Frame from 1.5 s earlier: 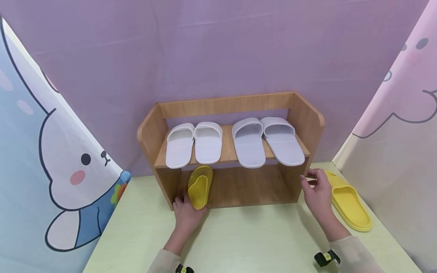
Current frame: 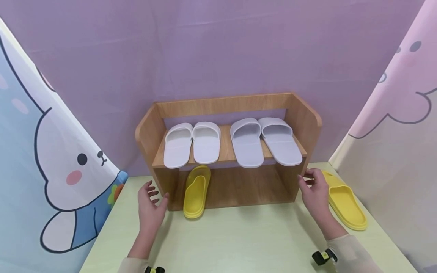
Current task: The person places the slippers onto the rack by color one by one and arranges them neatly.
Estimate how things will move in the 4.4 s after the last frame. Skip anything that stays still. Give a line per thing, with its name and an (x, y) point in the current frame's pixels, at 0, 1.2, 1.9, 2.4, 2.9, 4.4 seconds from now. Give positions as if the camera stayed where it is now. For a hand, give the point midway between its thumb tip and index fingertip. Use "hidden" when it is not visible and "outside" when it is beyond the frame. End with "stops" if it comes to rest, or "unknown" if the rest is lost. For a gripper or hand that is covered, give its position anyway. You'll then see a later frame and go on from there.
yellow slipper: (344, 199) (344, 199) (344, 199) (335, 196) (335, 195) (329, 175)
right hand: (300, 174) (308, 177) (334, 186) (342, 198) (345, 203) (338, 186)

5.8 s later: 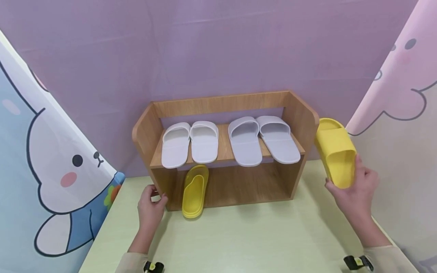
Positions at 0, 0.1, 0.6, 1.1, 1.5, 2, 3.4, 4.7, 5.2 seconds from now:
yellow slipper: (337, 152) (338, 151) (343, 146) (343, 148) (339, 151) (318, 156) (263, 179) (235, 199) (233, 198)
right hand: (341, 169) (341, 168) (345, 166) (346, 170) (343, 171) (327, 177) (279, 195) (252, 210) (249, 209)

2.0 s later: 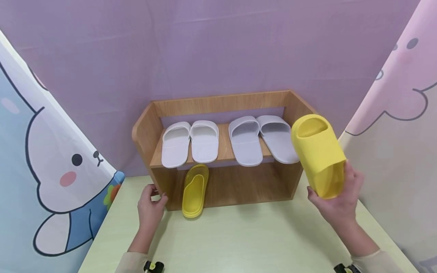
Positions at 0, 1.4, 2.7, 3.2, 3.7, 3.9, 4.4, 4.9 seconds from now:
yellow slipper: (320, 156) (264, 179) (235, 198) (233, 198) (231, 194) (230, 191) (233, 183) (231, 182)
right hand: (328, 177) (280, 195) (252, 210) (250, 209) (246, 205) (244, 202) (241, 194) (238, 192)

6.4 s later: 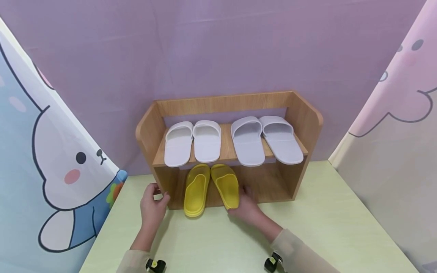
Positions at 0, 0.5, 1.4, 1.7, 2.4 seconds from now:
right hand: (231, 200) (226, 204) (221, 205) stops

